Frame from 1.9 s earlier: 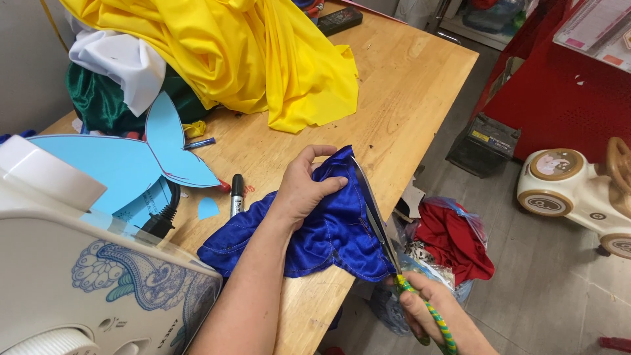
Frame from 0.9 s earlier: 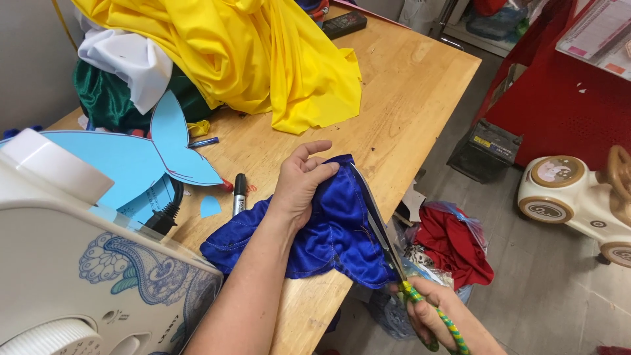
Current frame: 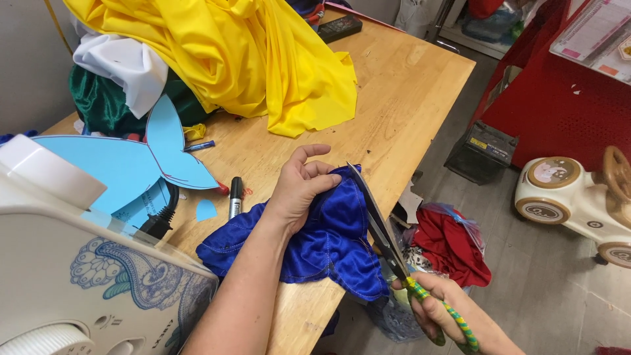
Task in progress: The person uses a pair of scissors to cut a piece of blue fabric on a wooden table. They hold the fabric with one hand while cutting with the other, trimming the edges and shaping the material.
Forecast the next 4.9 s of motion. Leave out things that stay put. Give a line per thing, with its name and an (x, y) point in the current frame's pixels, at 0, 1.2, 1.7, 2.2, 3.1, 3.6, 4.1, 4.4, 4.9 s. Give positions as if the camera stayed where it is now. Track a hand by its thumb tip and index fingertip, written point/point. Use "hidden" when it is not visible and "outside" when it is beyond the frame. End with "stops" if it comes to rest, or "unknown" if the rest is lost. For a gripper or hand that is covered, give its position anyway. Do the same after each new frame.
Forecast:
large scissors with green and yellow handles: (398, 264) (441, 270) (475, 322) (460, 318) (431, 310) (406, 324) (434, 328) (451, 330) (422, 296)
stitched blue satin fabric piece: (315, 237) (312, 230) (284, 205) (282, 202) (294, 208) (293, 201) (281, 201) (284, 207) (279, 207)
left hand: (339, 179)/(328, 150) (342, 263)/(352, 208) (303, 215)/(320, 189) (368, 189)/(353, 173) (250, 178)/(244, 162) (273, 133)/(288, 87) (331, 246)/(337, 261) (343, 245)/(344, 249) (342, 252)/(339, 269)
right hand: (422, 297)/(389, 290) (470, 269)/(433, 301) (501, 317)/outside unknown

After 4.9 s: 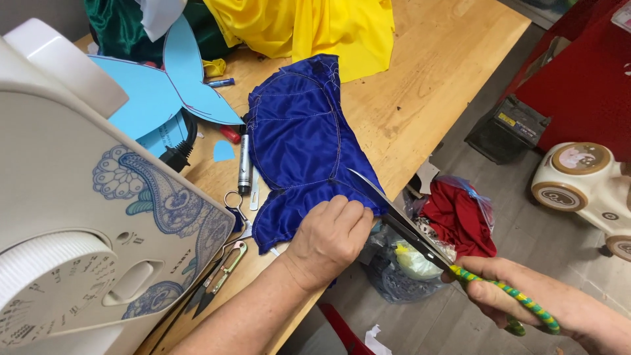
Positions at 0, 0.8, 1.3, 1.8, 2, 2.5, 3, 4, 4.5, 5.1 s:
large scissors with green and yellow handles: (439, 259) (443, 267) (442, 272) (433, 276) (437, 276) (452, 265) (450, 249) (455, 244) (457, 248) (445, 270)
left hand: (365, 205)/(359, 222) (370, 216)/(381, 219) (366, 214)/(367, 225) (364, 217)/(364, 225) (362, 212)/(359, 233) (345, 216)/(356, 236) (345, 220)/(351, 246) (346, 220)/(350, 246) (351, 229)/(328, 207) (314, 212)/(327, 213)
right hand: (468, 286)/(438, 288) (469, 303)/(445, 289) (467, 297)/(438, 303) (465, 301)/(429, 309) (464, 301)/(437, 310) (473, 294)/(461, 301) (479, 280)/(464, 279) (479, 275)/(479, 275) (481, 278)/(479, 279) (474, 285)/(449, 309)

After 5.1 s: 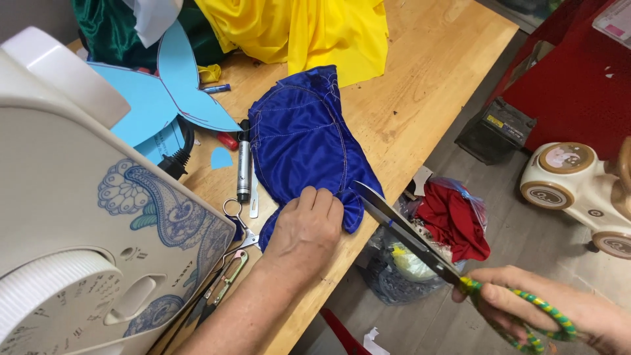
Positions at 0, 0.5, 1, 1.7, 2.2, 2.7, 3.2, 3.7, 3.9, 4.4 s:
large scissors with green and yellow handles: (447, 271) (436, 293) (401, 275) (392, 280) (392, 281) (404, 282) (405, 257) stops
stitched blue satin fabric piece: (306, 160) (306, 155) (320, 173) (318, 177) (314, 177) (317, 178) (320, 180) stops
left hand: (316, 217)/(329, 217) (323, 211)/(332, 217) (367, 239)/(347, 210) (342, 217)/(334, 190) (342, 219)/(333, 192) (343, 222)/(336, 198) (345, 221)/(339, 208) (329, 217)/(328, 220) stops
right hand: (477, 285)/(452, 310) (487, 294)/(431, 334) (437, 284)/(393, 303) (421, 300)/(382, 308) (416, 290)/(381, 310) (425, 290)/(396, 317) (415, 265)/(398, 299) (432, 258)/(429, 321) (436, 245)/(391, 285) (444, 258)/(394, 290)

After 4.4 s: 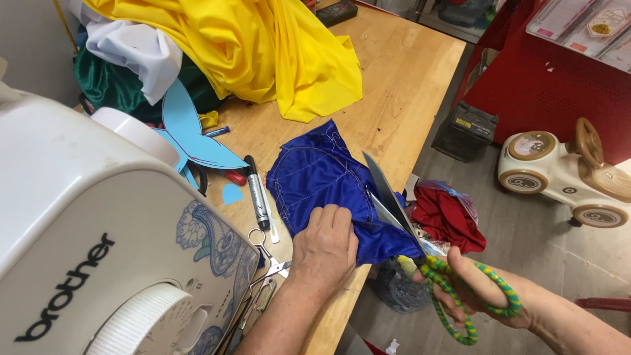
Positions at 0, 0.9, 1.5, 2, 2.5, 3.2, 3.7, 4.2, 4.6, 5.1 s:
large scissors with green and yellow handles: (419, 250) (421, 233) (417, 215) (422, 215) (424, 218) (431, 214) (412, 196) (418, 193) (429, 202) (420, 199)
stitched blue satin fabric piece: (330, 197) (327, 199) (332, 198) (332, 199) (333, 201) (332, 201) (326, 203) (328, 204) (326, 223) (325, 226)
left hand: (343, 227)/(342, 233) (344, 232)/(344, 234) (352, 235)/(352, 236) (351, 234)/(352, 237) (352, 237)/(351, 237) (349, 239)/(347, 240) (349, 244)/(345, 243) (344, 245)/(340, 244) (356, 223)/(333, 195) (328, 223)/(331, 229)
right hand: (450, 245)/(411, 284) (432, 237)/(431, 267) (421, 231)/(443, 252) (426, 235)/(447, 248) (422, 235)/(460, 252) (444, 225)/(473, 247) (420, 205)/(448, 225) (423, 206)/(460, 220) (451, 206)/(477, 235) (444, 199)/(459, 230)

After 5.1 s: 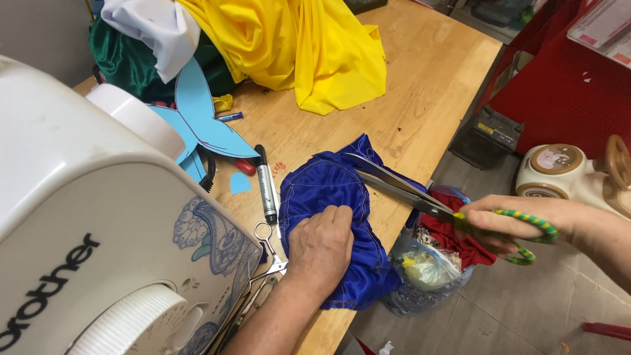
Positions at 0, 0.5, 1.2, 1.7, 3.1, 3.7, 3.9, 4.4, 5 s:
large scissors with green and yellow handles: (441, 210) (430, 206) (448, 213) (439, 199) (436, 180) (448, 174) (433, 201) (535, 247) outside
stitched blue satin fabric piece: (335, 229) (334, 230) (336, 235) (336, 235) (335, 238) (343, 234) (336, 234) outside outside
left hand: (338, 226)/(342, 232) (339, 226)/(341, 233) (342, 231)/(343, 236) (344, 232)/(344, 237) (346, 240)/(342, 241) (319, 183)/(295, 162) (317, 178)/(303, 177) outside/(409, 289) outside
right hand: (468, 215)/(480, 248) (444, 217)/(473, 236) (464, 230)/(493, 238) (450, 217)/(469, 228) (454, 202)/(482, 196) (462, 193)/(481, 213) (448, 220)/(450, 235) (552, 340)/(466, 258) outside

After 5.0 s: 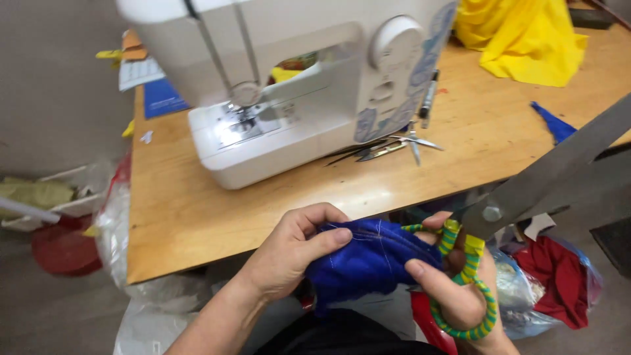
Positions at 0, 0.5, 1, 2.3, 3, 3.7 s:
large scissors with green and yellow handles: (490, 213) (404, 258) (384, 280) (394, 267) (426, 208) (496, 185)
stitched blue satin fabric piece: (367, 260) (285, 276) (271, 259) (259, 259) (347, 276) (363, 251)
left hand: (352, 238)/(348, 234) (294, 249)/(308, 234) (293, 232)/(276, 222) (281, 235)/(280, 207) (331, 265)/(340, 230) (276, 269)/(295, 239)
right hand: (411, 265)/(428, 225) (418, 296)/(384, 275) (412, 310)/(394, 273) (404, 305)/(395, 303) (386, 266)/(391, 236) (446, 230)/(453, 207)

